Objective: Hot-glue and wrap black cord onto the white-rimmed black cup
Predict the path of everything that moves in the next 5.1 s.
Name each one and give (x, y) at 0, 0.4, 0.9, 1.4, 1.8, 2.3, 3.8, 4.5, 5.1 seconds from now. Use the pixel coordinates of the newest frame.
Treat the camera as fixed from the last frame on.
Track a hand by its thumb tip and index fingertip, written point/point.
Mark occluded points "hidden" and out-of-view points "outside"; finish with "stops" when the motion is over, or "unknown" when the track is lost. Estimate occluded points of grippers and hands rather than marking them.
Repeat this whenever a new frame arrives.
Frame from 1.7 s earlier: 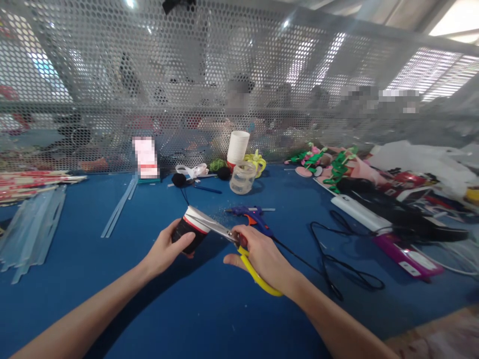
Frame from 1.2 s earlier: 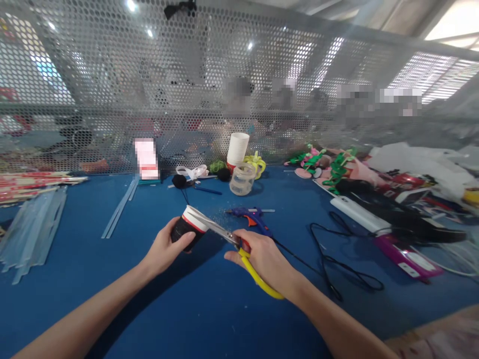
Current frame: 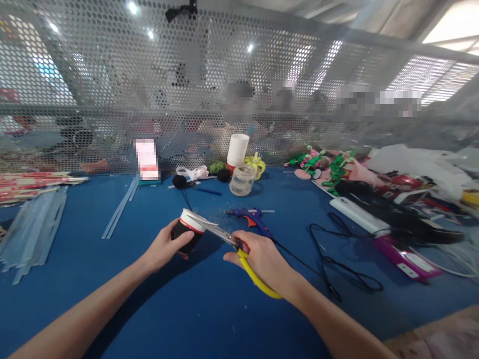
left hand: (196, 230)/(196, 224) (186, 222)/(196, 225) (197, 236)/(198, 230) (197, 235)/(195, 224) (188, 226)/(197, 224) (197, 236)/(198, 225) (198, 237)/(194, 221) (197, 239)/(198, 233) (197, 235)/(193, 222)
right hand: (225, 253)/(233, 248) (226, 254)/(234, 248) (223, 261)/(230, 245) (223, 255)/(232, 250) (224, 257)/(233, 250) (220, 266)/(230, 247) (221, 260)/(231, 251) (220, 268)/(229, 247) (222, 258)/(232, 253)

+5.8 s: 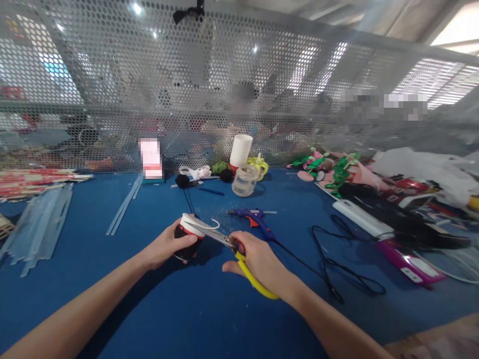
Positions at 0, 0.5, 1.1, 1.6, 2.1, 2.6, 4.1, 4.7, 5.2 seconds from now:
thin curled white strip: (216, 225) (212, 229) (216, 225) (212, 228) (214, 222) (210, 225) (207, 218) (207, 214) (206, 219)
left hand: (198, 235)/(198, 218) (199, 233)/(195, 217) (203, 241)/(194, 217) (198, 233)/(193, 215) (203, 241)/(201, 231) (203, 239)/(197, 221) (200, 238)/(196, 218) (203, 241)/(200, 224) (202, 240)/(200, 226)

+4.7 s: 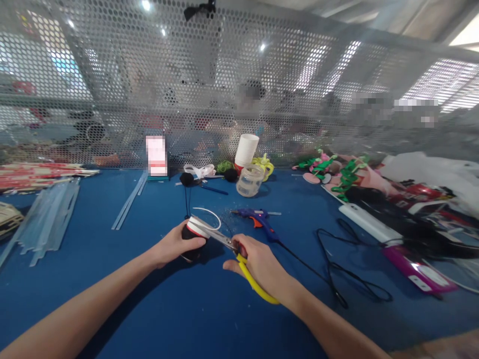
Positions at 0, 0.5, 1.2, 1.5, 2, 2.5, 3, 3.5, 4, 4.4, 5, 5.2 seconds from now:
black cup with white rim: (195, 237) (193, 235) (193, 230) (193, 229) (197, 234) (196, 231) (194, 232) (195, 231) (196, 229) (192, 229) (181, 231) (177, 232)
scissors with red and yellow handles: (236, 250) (236, 252) (237, 252) (237, 252) (236, 251) (236, 251) (238, 248) (236, 251) (238, 252) (243, 245) (246, 258) (251, 278)
thin curled white strip: (211, 212) (210, 217) (208, 217) (207, 215) (209, 210) (204, 210) (202, 202) (184, 215) (177, 218) (179, 212) (202, 234) (204, 236)
left hand: (207, 238)/(204, 222) (205, 238)/(204, 223) (205, 237)/(197, 215) (205, 237)/(199, 215) (208, 247)/(198, 216) (208, 243)/(198, 212) (205, 242)/(201, 215) (206, 244)/(200, 213) (206, 242)/(196, 210) (196, 234)/(197, 209) (169, 211)/(199, 228) (162, 208)/(195, 228)
right hand: (222, 265)/(234, 253) (224, 262)/(233, 255) (226, 259)/(235, 254) (227, 256)/(234, 253) (221, 266)/(231, 251) (224, 259)/(233, 253) (223, 268)/(234, 251) (222, 265)/(234, 255) (224, 259)/(232, 254) (229, 255)/(237, 245) (248, 263)/(248, 251) (223, 252)/(233, 247)

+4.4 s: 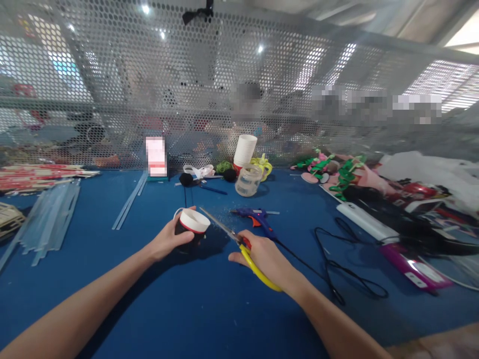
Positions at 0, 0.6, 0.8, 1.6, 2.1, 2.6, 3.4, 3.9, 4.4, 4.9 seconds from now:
black cup with white rim: (191, 228) (180, 230) (177, 230) (172, 224) (178, 228) (186, 237) (198, 243) (219, 222) (237, 200) (200, 237)
scissors with red and yellow handles: (241, 243) (245, 258) (257, 294) stops
thin curled white strip: (178, 211) (201, 233) (202, 234) (210, 220) hidden hidden hidden hidden hidden hidden
left hand: (195, 233)/(197, 208) (169, 210)/(198, 227) (162, 207)/(194, 227) (156, 201)/(189, 219) (165, 204)/(193, 225) (179, 221)/(200, 232) (209, 253)/(203, 229) (201, 238)/(196, 244) (208, 252)/(208, 237) (207, 245)/(198, 210)
right hand: (228, 254)/(236, 244) (246, 262)/(247, 250) (222, 251)/(232, 246) (203, 264)/(203, 268) unknown

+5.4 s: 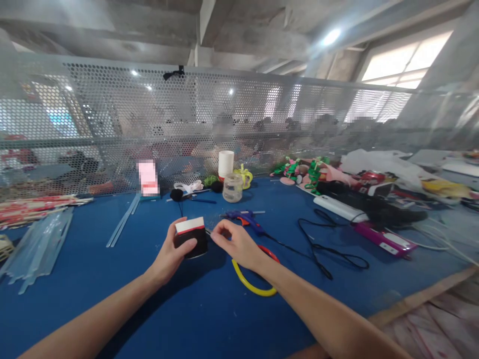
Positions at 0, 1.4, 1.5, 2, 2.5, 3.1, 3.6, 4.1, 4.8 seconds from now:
black cup with white rim: (191, 237) (198, 242) (198, 241) (196, 242) (193, 235) (196, 242) (199, 248) (197, 252) (197, 252)
blue hot glue gun: (245, 218) (245, 218) (245, 218) (245, 218) (245, 218) (241, 217) (239, 202) (239, 233) (236, 250)
left hand: (195, 236)/(187, 219) (200, 251)/(199, 244) (199, 252)/(196, 246) (199, 247)/(198, 245) (193, 239)/(192, 233) (200, 247)/(198, 249) (204, 252)/(203, 254) (203, 259)/(199, 266) (203, 258)/(203, 255)
right hand: (210, 237)/(215, 240) (208, 248)/(212, 250) (209, 252)/(213, 255) (208, 256)/(207, 257) (208, 257)/(205, 238) (238, 215)/(238, 215) (243, 216)/(243, 209) (229, 246)/(233, 255) (228, 259)/(228, 261)

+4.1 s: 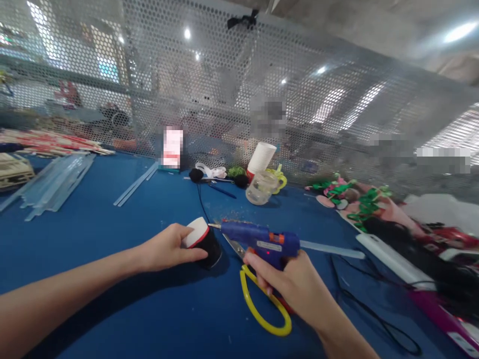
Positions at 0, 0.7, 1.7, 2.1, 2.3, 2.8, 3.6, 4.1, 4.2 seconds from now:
blue hot glue gun: (262, 242) (249, 258) (251, 254) (252, 251) (251, 255) (250, 253) (245, 264) (251, 246) (250, 245)
left hand: (208, 254)/(201, 258) (208, 253)/(207, 248) stops
right hand: (246, 254)/(246, 265) (238, 266)/(235, 266) (241, 264)/(238, 264) (243, 263)/(239, 265) (245, 261)/(240, 267) (243, 260)/(242, 268) (238, 269)/(235, 270) (241, 254)/(243, 264) (241, 254)/(242, 263)

